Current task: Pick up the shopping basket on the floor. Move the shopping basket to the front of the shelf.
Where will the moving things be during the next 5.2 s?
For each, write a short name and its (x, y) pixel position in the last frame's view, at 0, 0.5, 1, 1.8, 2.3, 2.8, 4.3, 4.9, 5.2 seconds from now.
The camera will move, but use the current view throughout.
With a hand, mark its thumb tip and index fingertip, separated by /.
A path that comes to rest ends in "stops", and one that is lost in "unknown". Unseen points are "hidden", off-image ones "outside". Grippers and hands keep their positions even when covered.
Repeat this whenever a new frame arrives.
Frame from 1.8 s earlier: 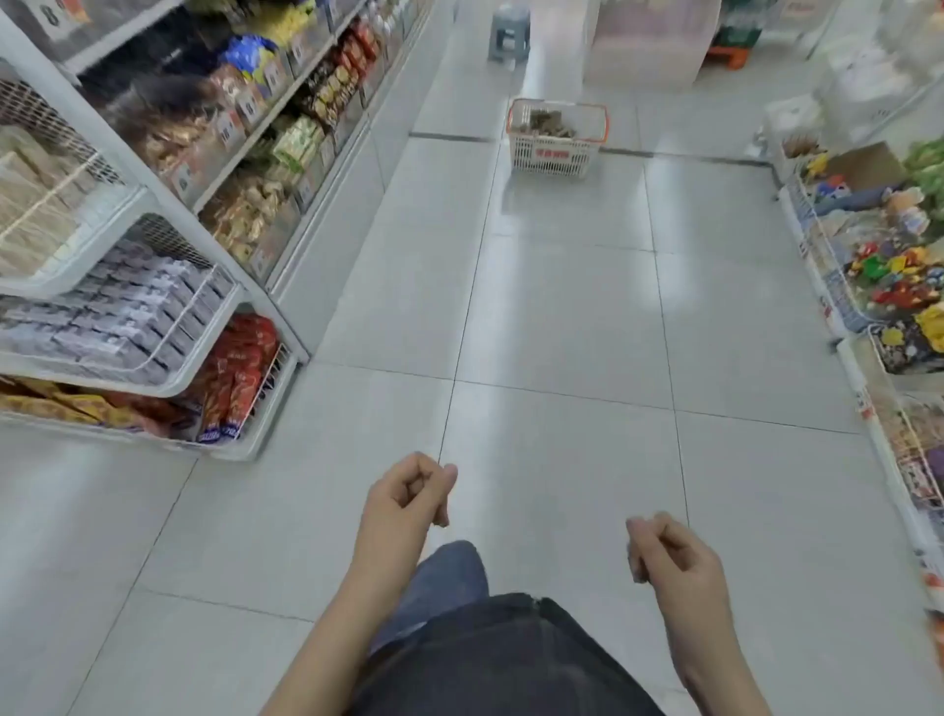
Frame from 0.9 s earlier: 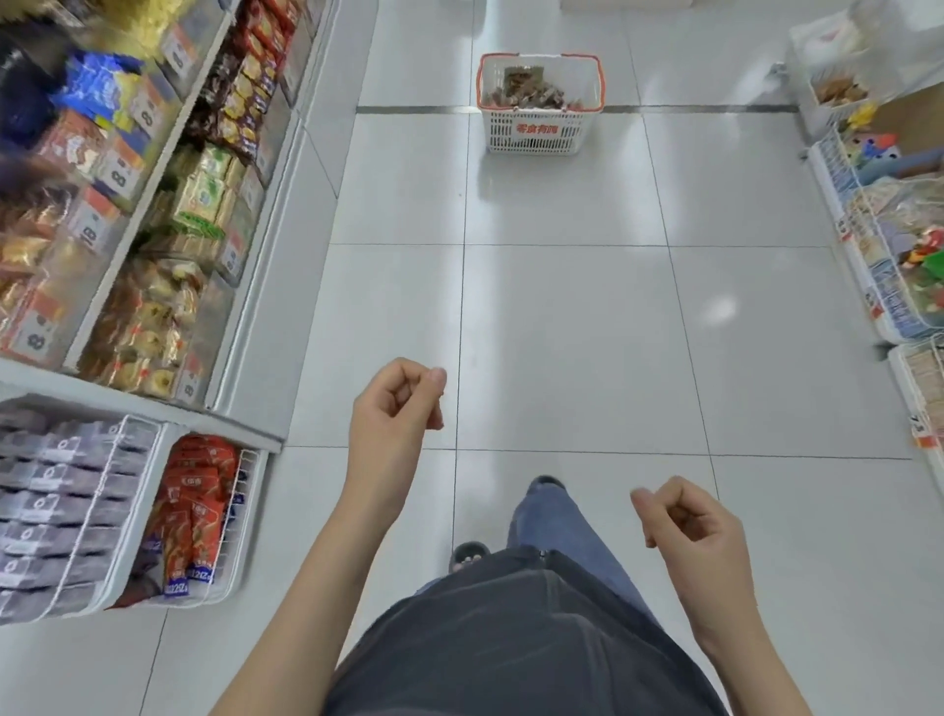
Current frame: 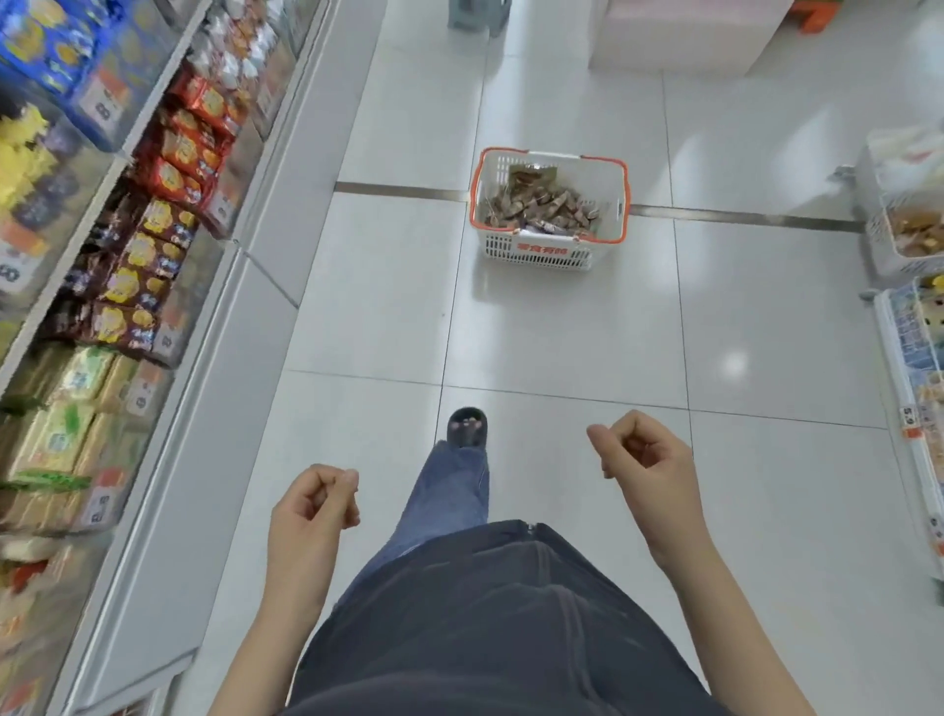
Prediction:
white shopping basket with orange handles: (547, 207) (547, 207) (547, 207) (555, 202) (545, 155) outside outside outside outside
gold-brown foil snack pouch: hidden hidden (517, 227) (517, 227) (500, 190) (470, 30) outside outside outside
wrapped nut bar with red and white label: hidden hidden (528, 210) (528, 210) (517, 177) (487, 15) outside outside outside
left hand: (351, 473)/(352, 503) (481, 43)/(485, 51) (481, 95)/(479, 102) (478, 199)/(473, 202) (463, 138)/(456, 141) outside outside outside outside
right hand: (588, 430)/(613, 463) (655, 188)/(664, 201) (628, 134)/(638, 137) (616, 217)/(619, 222) (627, 162)/(630, 172) outside outside outside outside

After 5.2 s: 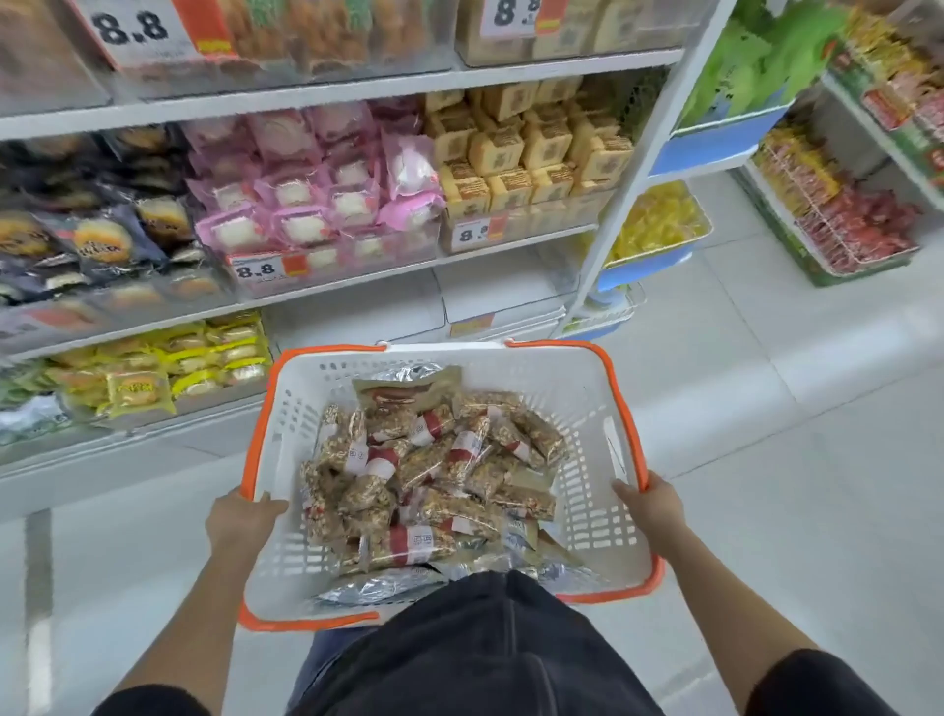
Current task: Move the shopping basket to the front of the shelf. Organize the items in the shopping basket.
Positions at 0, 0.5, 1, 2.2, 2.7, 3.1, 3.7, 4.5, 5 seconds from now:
white shopping basket with orange handles: (450, 480) (424, 446) (464, 419) (458, 435) stops
gold-brown foil snack pouch: (379, 588) (354, 554) (427, 511) (437, 488) stops
wrapped nut bar with red and white label: (407, 545) (381, 513) (439, 478) (442, 471) (441, 474) (440, 473) (441, 474) (434, 427) (431, 438)
left hand: (288, 502)/(266, 511) (251, 483)/(238, 500) (322, 480)/(327, 490) (372, 465)/(369, 471) (390, 458)/(360, 461) (394, 448)/(356, 440) (443, 461)/(422, 434) (443, 444)/(434, 423) (439, 456)/(426, 443)
right hand: (614, 482)/(623, 483) (574, 431)/(586, 439) (582, 393)/(594, 401) (528, 405)/(537, 416) (511, 403)/(525, 374) (502, 403)/(518, 370) (462, 468)/(444, 446) (440, 422)/(435, 424) (445, 442)/(446, 427)

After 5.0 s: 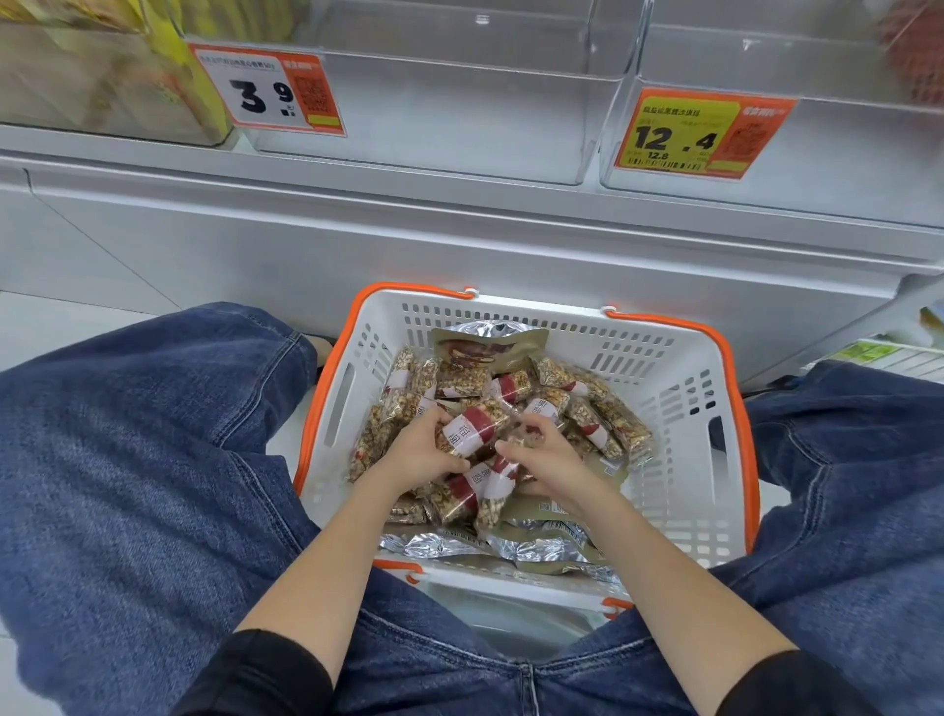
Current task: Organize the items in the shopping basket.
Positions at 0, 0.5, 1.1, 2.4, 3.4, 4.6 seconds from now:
wrapped nut bar with red and white label: (475, 428) (499, 442) (476, 439) hidden hidden hidden
left hand: (470, 468)/(458, 429) (509, 486)/(500, 452) (462, 496)/(454, 484) (440, 515)/(432, 451) (444, 487)/(442, 468) (425, 449)/(396, 396)
right hand: (493, 445)/(513, 420) (522, 435)/(535, 390) (501, 502)/(464, 455) (535, 485)/(493, 423) (489, 484)/(464, 424) (540, 428)/(558, 390)

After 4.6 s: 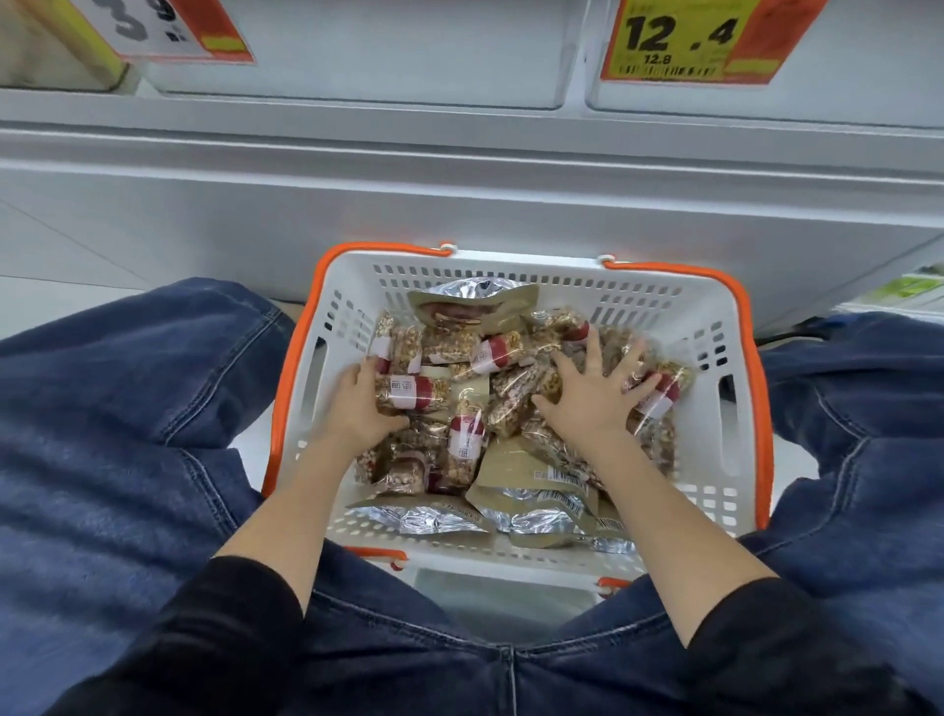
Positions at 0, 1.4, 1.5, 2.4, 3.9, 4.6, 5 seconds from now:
bunch of wrapped nut bars: (401, 372) (468, 334) (531, 320) (611, 363) (611, 351) hidden hidden
left hand: (411, 423)/(378, 367) (472, 345)/(462, 330) (530, 333)/(522, 323) (436, 465)/(406, 420) (608, 425)/(619, 380) (419, 420)/(421, 398) (420, 474)/(416, 453)
right hand: (533, 394)/(553, 350) (451, 381)/(496, 299) (510, 368)/(561, 288) (436, 449)/(428, 374) (642, 399)/(702, 366) (469, 418)/(467, 347) (458, 450)/(457, 379)

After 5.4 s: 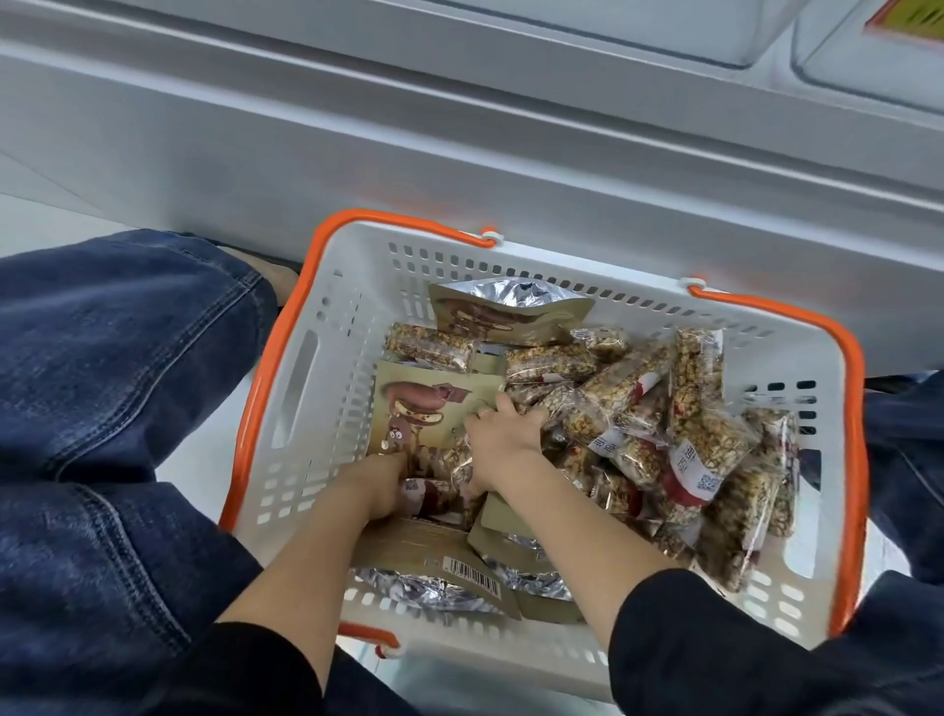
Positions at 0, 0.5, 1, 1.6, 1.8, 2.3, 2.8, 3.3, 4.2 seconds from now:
gold-brown foil snack pouch: (431, 422) (431, 422) (431, 422) (431, 422) (431, 422) (425, 429) (433, 431) (432, 429) (409, 463)
wrapped nut bar with red and white label: (431, 497) (404, 469) (621, 408) (677, 502) stops
wrapped nut bar with red and white label: (463, 461) (480, 474) (800, 385) (748, 546) hidden hidden hidden hidden hidden
left hand: (415, 496)/(405, 463) (421, 453)/(403, 456) (609, 377)/(606, 367) (617, 435)/(633, 415) (467, 412)/(483, 408) (408, 471)/(378, 459) (402, 465)/(388, 462) (405, 479)/(390, 470) (346, 452)/(351, 461)
right hand: (466, 491)/(472, 421) (516, 466)/(475, 453) (728, 394)/(760, 360) (737, 499)/(723, 417) (627, 438)/(606, 398) (531, 524)/(477, 490) (540, 465)/(530, 465) (718, 445)/(702, 406) (421, 564)/(415, 463)

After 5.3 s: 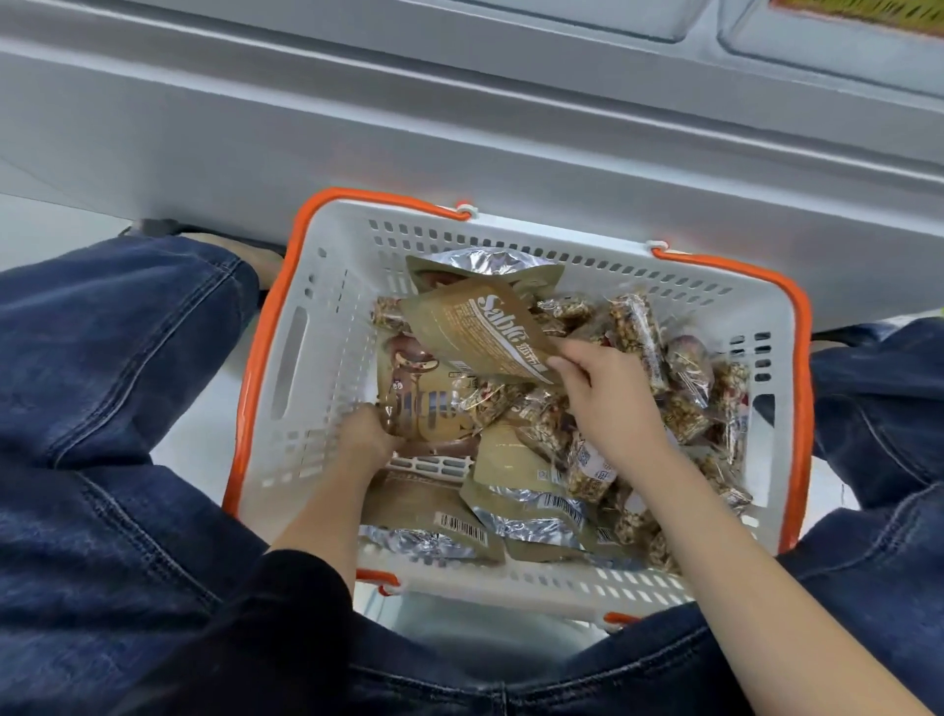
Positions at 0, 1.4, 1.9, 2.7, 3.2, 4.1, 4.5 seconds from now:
gold-brown foil snack pouch: (479, 331) (404, 493) (387, 443) (356, 424) (398, 456) outside outside
gold-brown foil snack pouch: (434, 399) (367, 458) (365, 443) (347, 420) (375, 415) (364, 580) (364, 580)
gold-brown foil snack pouch: (428, 521) (428, 521) (428, 521) (428, 521) (428, 521) (431, 489) (450, 430)
left hand: (406, 442)/(390, 432) (351, 346)/(347, 352) (346, 383)/(347, 380) (336, 380)/(347, 371) (363, 329)/(348, 294) (335, 482)/(351, 465) (373, 467)/(364, 441)
right hand: (555, 352)/(539, 345) (421, 419)/(413, 401) (468, 404)/(446, 330) (496, 369)/(431, 329) (645, 420)/(657, 328) (453, 487)/(479, 517) (499, 414)/(476, 421)

